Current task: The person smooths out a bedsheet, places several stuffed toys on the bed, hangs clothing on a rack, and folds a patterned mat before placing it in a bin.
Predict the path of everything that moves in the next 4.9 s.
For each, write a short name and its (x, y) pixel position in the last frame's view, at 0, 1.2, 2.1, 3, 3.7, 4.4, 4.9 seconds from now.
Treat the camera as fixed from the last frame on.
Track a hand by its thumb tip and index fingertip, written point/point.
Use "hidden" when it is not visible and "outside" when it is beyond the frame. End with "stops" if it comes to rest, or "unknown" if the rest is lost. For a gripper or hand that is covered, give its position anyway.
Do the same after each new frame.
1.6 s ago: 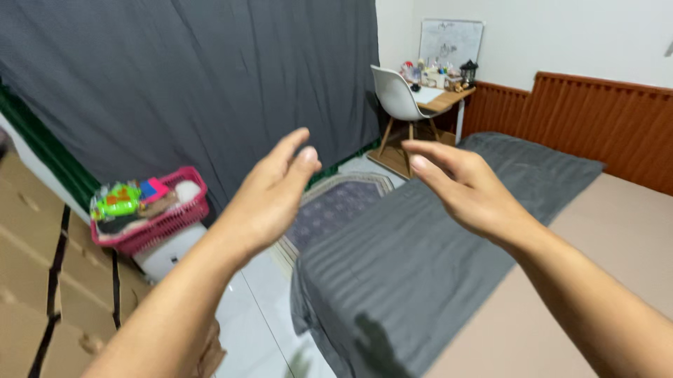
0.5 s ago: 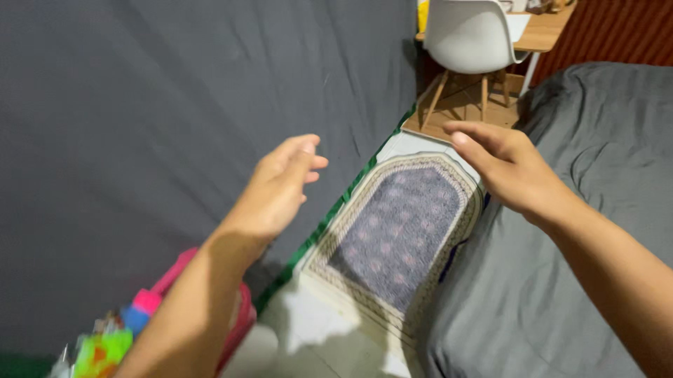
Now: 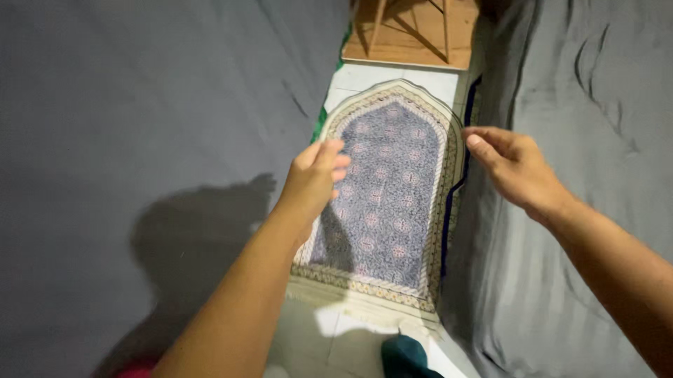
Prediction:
purple patterned prayer mat: (376, 200) (392, 253) (377, 199) (292, 148) (441, 112) (438, 134) (446, 85)
left hand: (333, 141)/(340, 141) (323, 244)/(309, 239) (363, 174)/(365, 159) outside (195, 51)/(200, 48) (233, 8)/(238, 23) outside
right hand: (470, 140)/(463, 134) (412, 270)/(422, 252) (461, 219)/(461, 221) (464, 99)/(438, 106) outside outside outside

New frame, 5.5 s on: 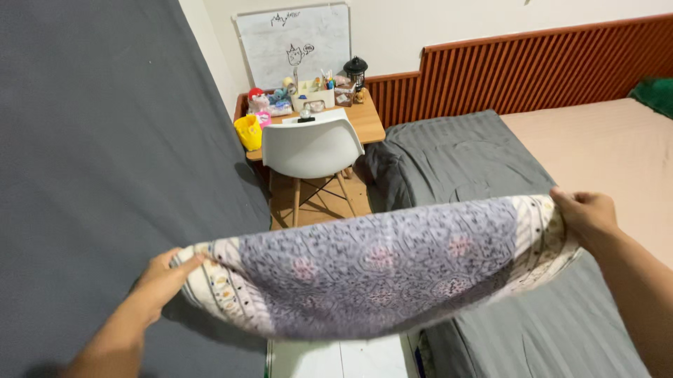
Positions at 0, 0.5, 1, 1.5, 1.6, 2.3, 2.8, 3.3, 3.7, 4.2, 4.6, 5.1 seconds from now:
purple patterned prayer mat: (379, 271) (380, 279) (381, 259) (383, 259) (387, 254) (367, 236) (376, 228) (421, 228) (420, 195) (398, 178) (414, 174) (393, 235)
left hand: (201, 256)/(203, 258) (327, 222)/(330, 207) (379, 197)/(379, 206) (319, 277)/(298, 245) (292, 281)/(283, 254) (282, 143)/(259, 132) (351, 288)/(336, 266) (364, 314)/(360, 303) (323, 257)/(307, 239) (283, 197)/(287, 190) (309, 184)/(330, 175) (311, 206)/(314, 198)
right hand: (554, 195)/(559, 209) (432, 176)/(444, 181) (400, 231)/(385, 200) (418, 202)/(413, 185) (440, 197)/(435, 181) (454, 149)/(452, 144) (450, 101)/(437, 104) (526, 88)/(512, 88) (583, 59)/(558, 60) (580, 36)/(552, 42) (552, 4)/(507, 41) (485, 178)/(477, 184)

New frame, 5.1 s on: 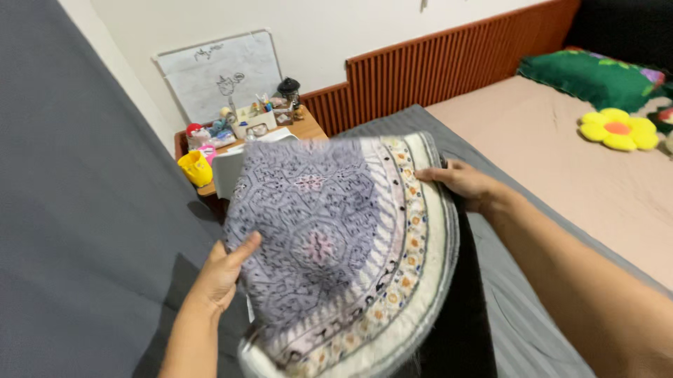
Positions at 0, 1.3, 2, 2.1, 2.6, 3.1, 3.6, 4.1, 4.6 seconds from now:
purple patterned prayer mat: (347, 247) (516, 248) (539, 332) (541, 327) (531, 321) (574, 316) (672, 323) outside hidden
left hand: (258, 237)/(261, 228) (469, 206)/(463, 216) (500, 293)/(481, 294) (503, 291)/(486, 290) (507, 291)/(487, 284) (551, 280)/(547, 290) (661, 289)/outside unknown
right hand: (419, 173)/(414, 180) (592, 252)/(596, 250) outside outside outside (627, 356)/outside outside unknown

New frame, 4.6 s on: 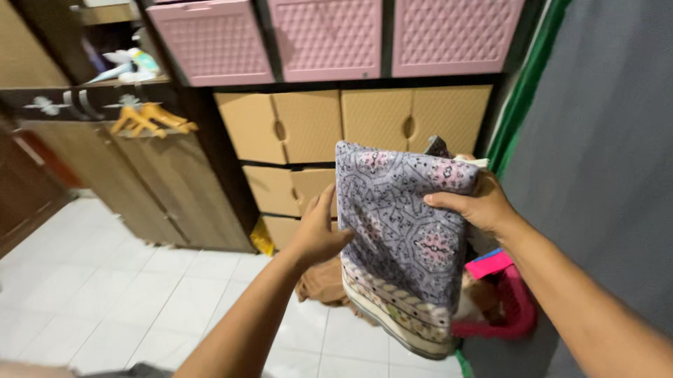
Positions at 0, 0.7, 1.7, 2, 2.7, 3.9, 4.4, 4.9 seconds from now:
purple patterned prayer mat: (405, 242) (448, 222) hidden hidden hidden hidden hidden hidden
left hand: (353, 235)/(333, 184) (404, 182)/(398, 162) (156, 355)/(142, 336) unknown
right hand: (429, 202)/(435, 176) (445, 198)/(450, 185) (245, 211)/(231, 208) outside unknown

